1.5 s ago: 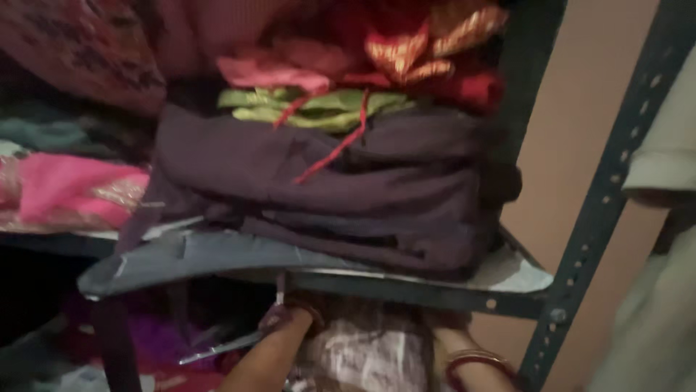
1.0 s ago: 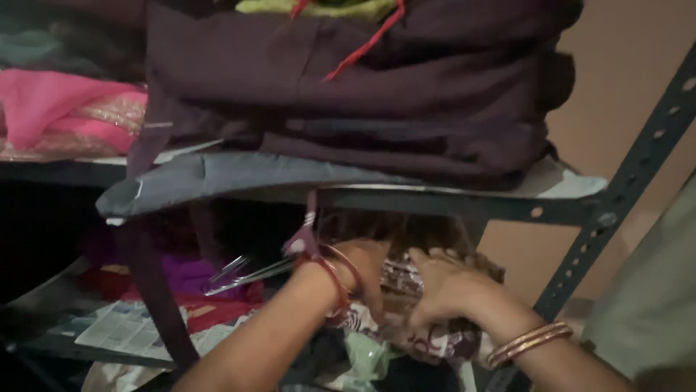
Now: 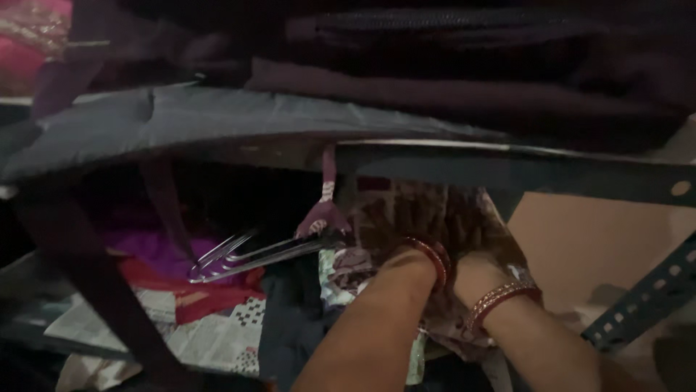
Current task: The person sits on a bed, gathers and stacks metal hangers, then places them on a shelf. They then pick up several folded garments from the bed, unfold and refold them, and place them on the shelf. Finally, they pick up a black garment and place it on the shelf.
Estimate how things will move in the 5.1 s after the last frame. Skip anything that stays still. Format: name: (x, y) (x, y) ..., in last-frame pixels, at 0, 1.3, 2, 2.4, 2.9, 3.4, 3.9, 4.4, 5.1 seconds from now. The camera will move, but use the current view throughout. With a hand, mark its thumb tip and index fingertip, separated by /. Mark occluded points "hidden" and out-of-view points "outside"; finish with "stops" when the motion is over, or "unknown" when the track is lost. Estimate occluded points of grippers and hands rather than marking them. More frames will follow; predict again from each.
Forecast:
left hand: (437, 232)/(418, 202) outside/(335, 339) unknown
right hand: (453, 280)/(452, 267) (390, 331)/(383, 309) unknown

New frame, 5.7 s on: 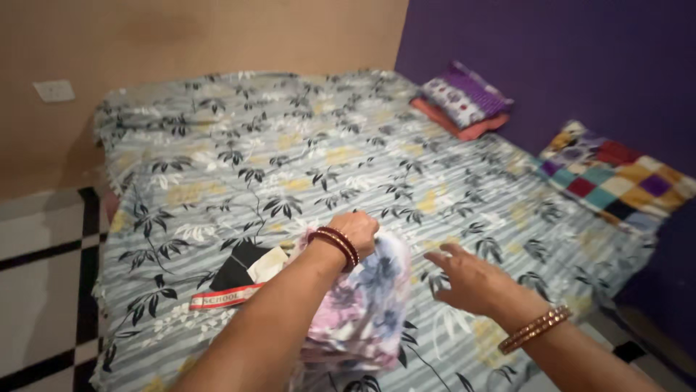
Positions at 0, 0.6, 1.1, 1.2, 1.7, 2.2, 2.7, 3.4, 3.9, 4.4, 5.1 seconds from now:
white floral garment: (357, 299) (555, 375) outside outside hidden hidden hidden hidden hidden hidden hidden
left hand: (366, 240)/(368, 239) (549, 125)/(539, 121) outside/(628, 148) outside/(602, 158) outside unknown
right hand: (441, 300)/(431, 255) (485, 365)/(614, 251) outside outside unknown

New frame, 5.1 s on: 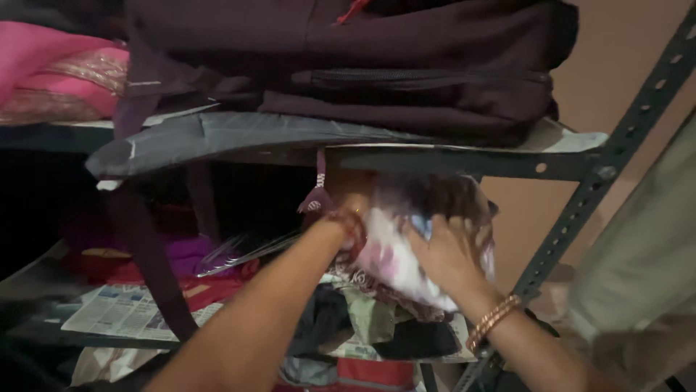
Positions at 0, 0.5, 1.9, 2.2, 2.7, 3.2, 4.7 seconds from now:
white floral garment: (413, 245) (403, 241) (433, 222) (422, 215) (443, 207) (352, 272) hidden
left hand: (370, 198)/(364, 181) (392, 209)/(387, 175) (409, 193)/(381, 170) (407, 249)/(401, 237) (408, 305)/(405, 251) outside unknown
right hand: (402, 222)/(434, 221) (377, 251)/(411, 256) (412, 242)/(411, 197) (413, 235)/(413, 229) (412, 242)/(418, 221) outside unknown

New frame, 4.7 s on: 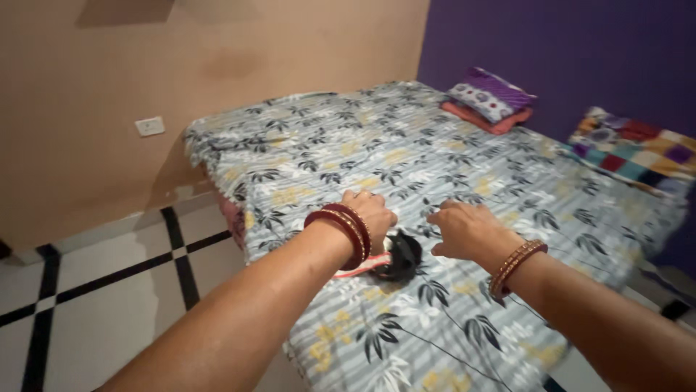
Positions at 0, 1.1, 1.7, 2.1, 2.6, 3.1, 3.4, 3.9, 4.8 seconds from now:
black trousers with red school belt: (389, 257) (389, 257) (381, 269) (377, 270) (376, 277) (372, 234) (358, 179) (409, 145) (396, 154)
left hand: (378, 244)/(386, 229) (342, 220)/(356, 218) (373, 236)/(385, 235) (373, 238)/(388, 237) (364, 241)/(381, 242) (358, 222)/(388, 200) (400, 161)/(405, 161) (437, 90)/(452, 90) (379, 112)/(429, 126)
right hand: (438, 254)/(432, 222) (398, 248)/(409, 232) (408, 266)/(420, 251) (399, 279)/(420, 267) (405, 295)/(432, 285) (404, 218)/(413, 219) (382, 116)/(394, 116) (382, 164)/(429, 152) (486, 39)/(493, 77)

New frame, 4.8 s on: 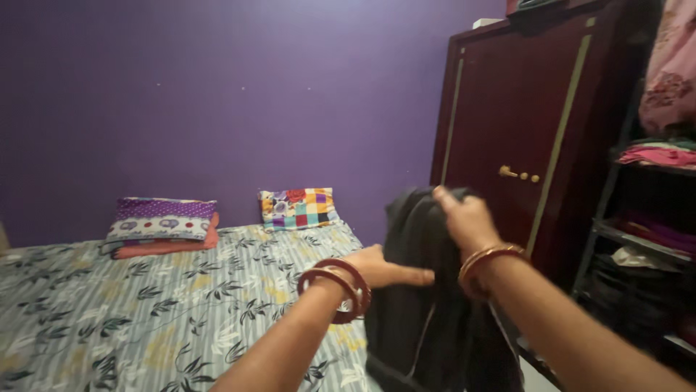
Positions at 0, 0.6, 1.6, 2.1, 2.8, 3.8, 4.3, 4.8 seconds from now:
black trousers with red school belt: (435, 299) (505, 271) outside outside outside outside outside outside
left hand: (427, 276)/(411, 261) (462, 191)/(462, 209) outside/(638, 215) outside outside outside outside (655, 222)/(605, 247)
right hand: (439, 188)/(437, 207) (517, 247)/(530, 192) outside outside outside outside outside outside

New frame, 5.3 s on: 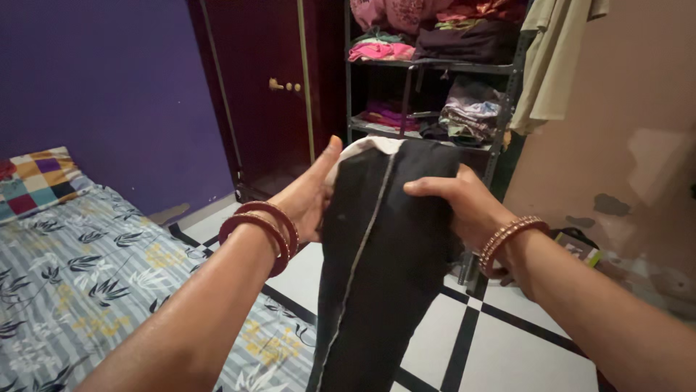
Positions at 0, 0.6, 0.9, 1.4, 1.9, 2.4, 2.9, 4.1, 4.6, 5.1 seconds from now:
black trousers with red school belt: (381, 245) (384, 252) (380, 243) (388, 222) (394, 201) (401, 220) (391, 179) (447, 116) (465, 112) (475, 118)
left hand: (337, 138)/(364, 168) (396, 181)/(382, 173) (390, 156)/(363, 143) (403, 163)/(353, 110) (403, 114)/(356, 77) (375, 141)/(332, 151) (386, 177)/(385, 124) (440, 99)/(432, 120) (467, 98)/(470, 101) (472, 104)/(470, 106)
right hand: (410, 180)/(406, 172) (415, 176)/(406, 187) (418, 154)/(415, 154) (397, 163)/(435, 94) (392, 248)/(404, 211) (401, 204)/(407, 207) (394, 156)/(393, 163) (460, 102)/(456, 107) (479, 100)/(469, 108) (489, 110)/(491, 114)

